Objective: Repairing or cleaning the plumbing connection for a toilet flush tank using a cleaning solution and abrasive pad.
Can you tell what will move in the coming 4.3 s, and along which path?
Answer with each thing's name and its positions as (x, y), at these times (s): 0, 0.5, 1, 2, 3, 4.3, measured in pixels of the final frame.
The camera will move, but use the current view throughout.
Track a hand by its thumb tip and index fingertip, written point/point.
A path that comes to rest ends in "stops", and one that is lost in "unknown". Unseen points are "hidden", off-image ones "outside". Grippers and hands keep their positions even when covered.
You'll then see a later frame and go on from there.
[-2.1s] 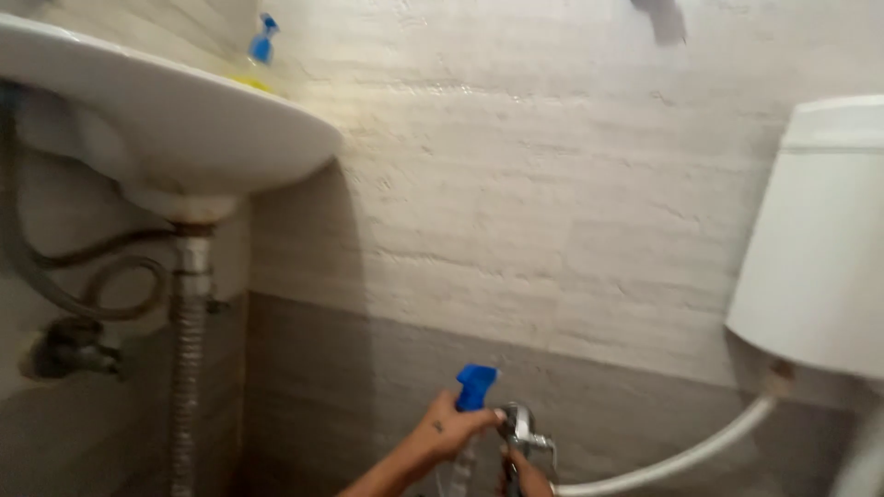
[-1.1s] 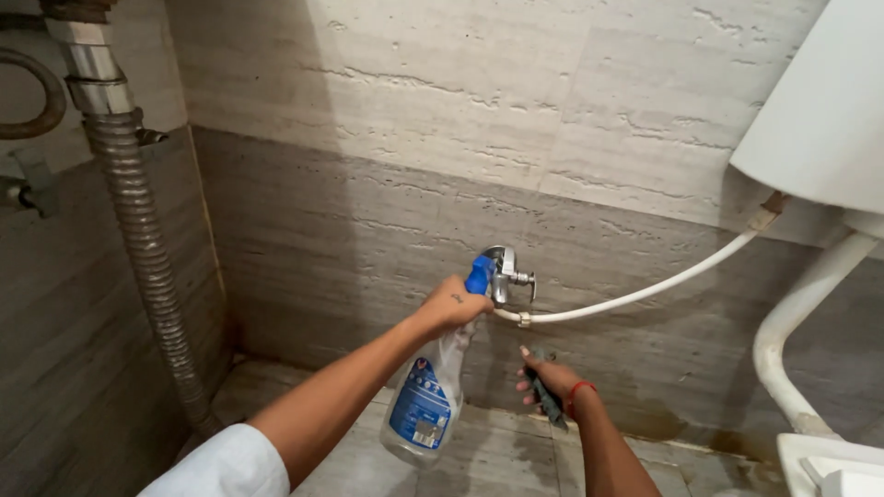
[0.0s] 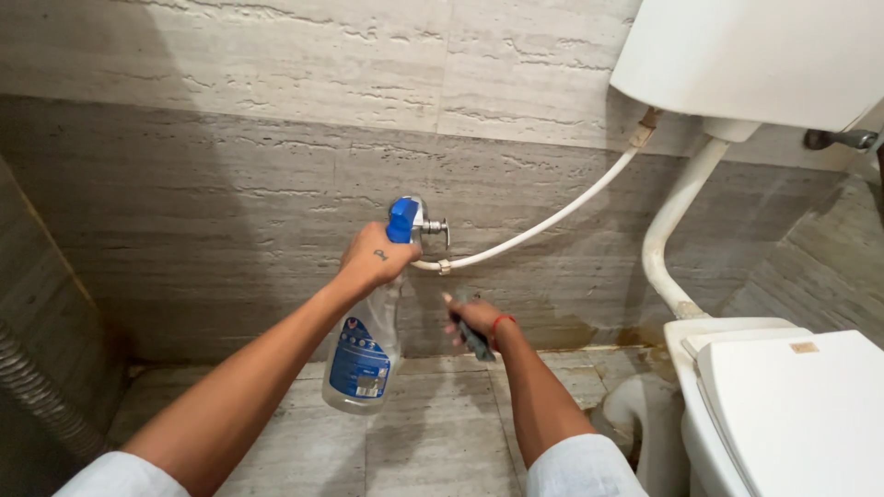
clear spray bottle with blue nozzle and label: (370, 335) (369, 333) (355, 330) (368, 365) (433, 369) (463, 360)
dark green scouring pad: (472, 338) (450, 276) (465, 283) (477, 295) (513, 323) (527, 351)
left hand: (414, 250)/(398, 256) (414, 246)/(401, 247) (396, 242)/(375, 250) (431, 291)/(414, 284) (485, 304)/(468, 292) (515, 286)/(492, 282)
right hand: (445, 296)/(449, 321) (451, 228)/(445, 247) (463, 240)/(458, 256) (471, 253)/(467, 274) (506, 281)/(502, 299) (521, 299)/(517, 320)

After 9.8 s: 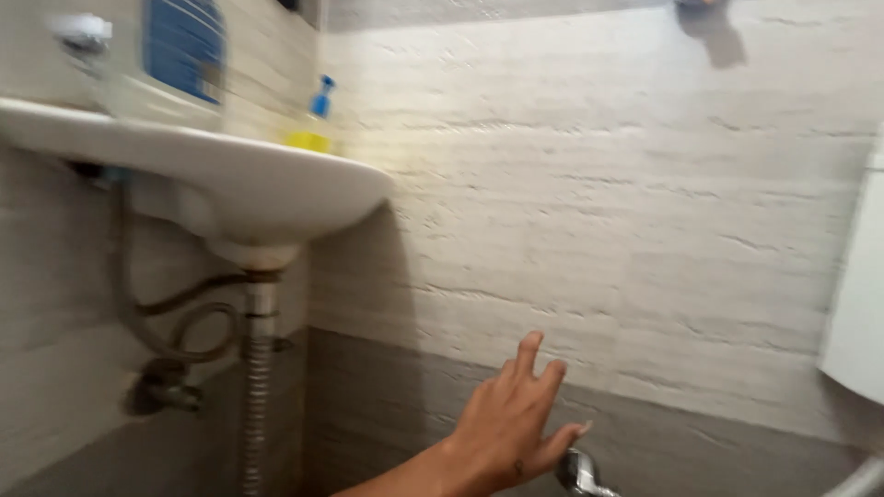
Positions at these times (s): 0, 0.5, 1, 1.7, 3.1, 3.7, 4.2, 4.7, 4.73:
dark green scouring pad: hidden outside outside outside (605, 479) (594, 487) outside outside outside
left hand: (578, 434)/(557, 368) (547, 477)/(529, 468) outside outside outside outside outside outside outside

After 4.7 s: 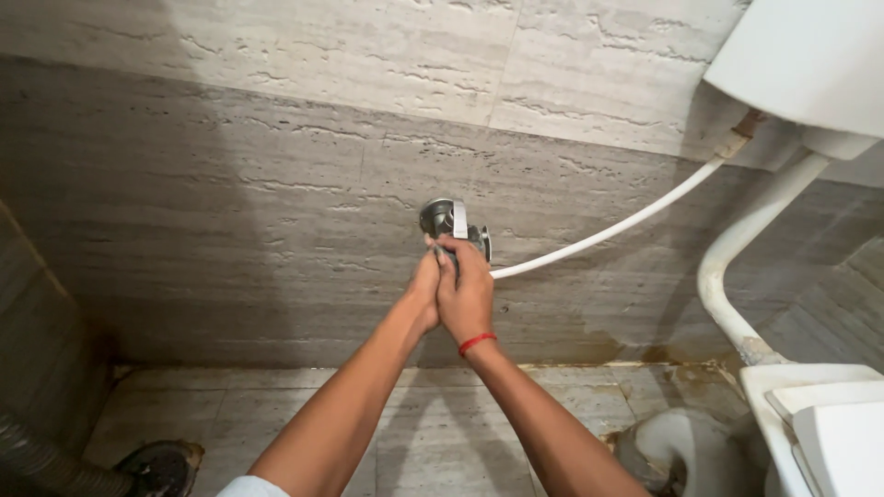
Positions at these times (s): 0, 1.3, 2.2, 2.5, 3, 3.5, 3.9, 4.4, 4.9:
dark green scouring pad: (471, 240) (439, 258) (433, 243) (417, 237) (462, 253) (469, 263) (455, 254) stops
left hand: (435, 238)/(459, 248) (445, 258)/(440, 241) (451, 236)/(451, 252) (427, 220)/(441, 248) (464, 269)/(461, 249) (471, 288)/(461, 238) (456, 249)/(450, 234) (449, 245)/(450, 237) (452, 244)/(446, 241)
right hand: (447, 255)/(443, 242) (469, 257)/(453, 259) (471, 266)/(462, 265) (470, 269)/(465, 258) (491, 254)/(482, 254) (478, 247)/(477, 244) (475, 247)/(476, 241) (458, 254)/(457, 258) (463, 253)/(451, 249)

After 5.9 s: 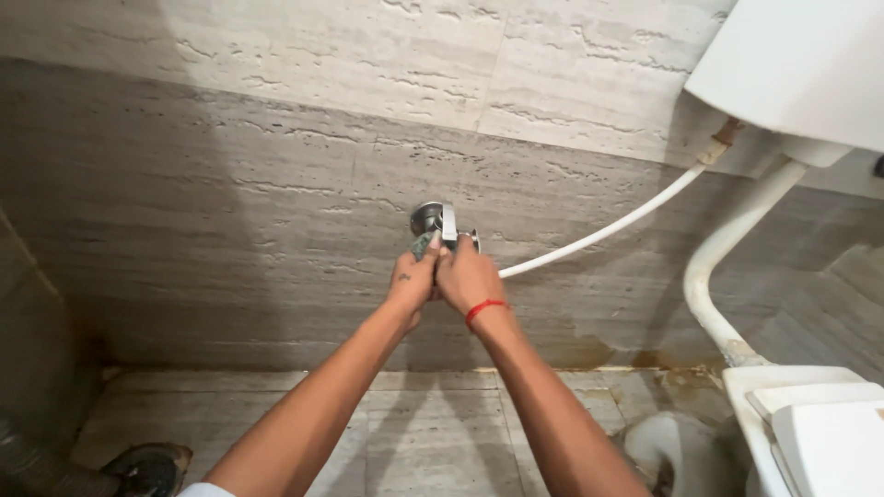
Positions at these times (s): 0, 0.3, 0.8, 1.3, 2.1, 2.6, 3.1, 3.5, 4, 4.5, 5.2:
dark green scouring pad: (425, 244) (431, 242) (433, 238) (495, 211) (460, 244) (464, 211) (468, 216) (494, 232) (464, 233) (469, 227) (463, 258)
right hand: (446, 247)/(463, 242) (445, 242)/(454, 248) (447, 245)/(452, 253) (496, 208)/(498, 200) (460, 242)/(458, 216) (464, 221)/(455, 218) (474, 228)/(465, 218) (496, 237)/(484, 234) (477, 223)/(462, 240) (482, 228)/(477, 249) (473, 237)/(468, 254)

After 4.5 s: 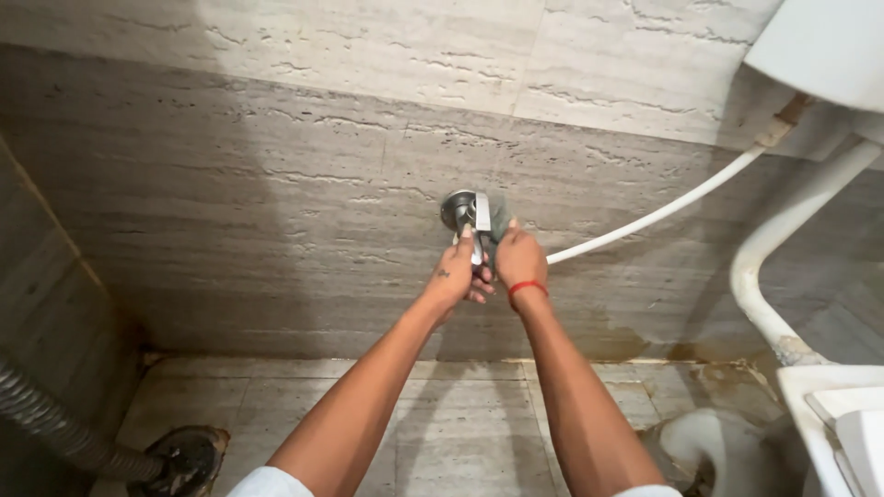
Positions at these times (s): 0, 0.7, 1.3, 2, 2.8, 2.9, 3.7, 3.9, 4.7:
dark green scouring pad: (499, 221) (493, 254) (499, 235) (509, 250) (495, 236) (491, 225) (493, 231) (490, 247) (728, 175)
right hand: (513, 222)/(508, 244) (504, 232)/(498, 249) (507, 230)/(486, 238) (502, 242)/(499, 247) (508, 218)/(497, 224) (503, 212)/(496, 225) (511, 211)/(489, 229) (509, 228)/(490, 246) (748, 176)/(754, 171)

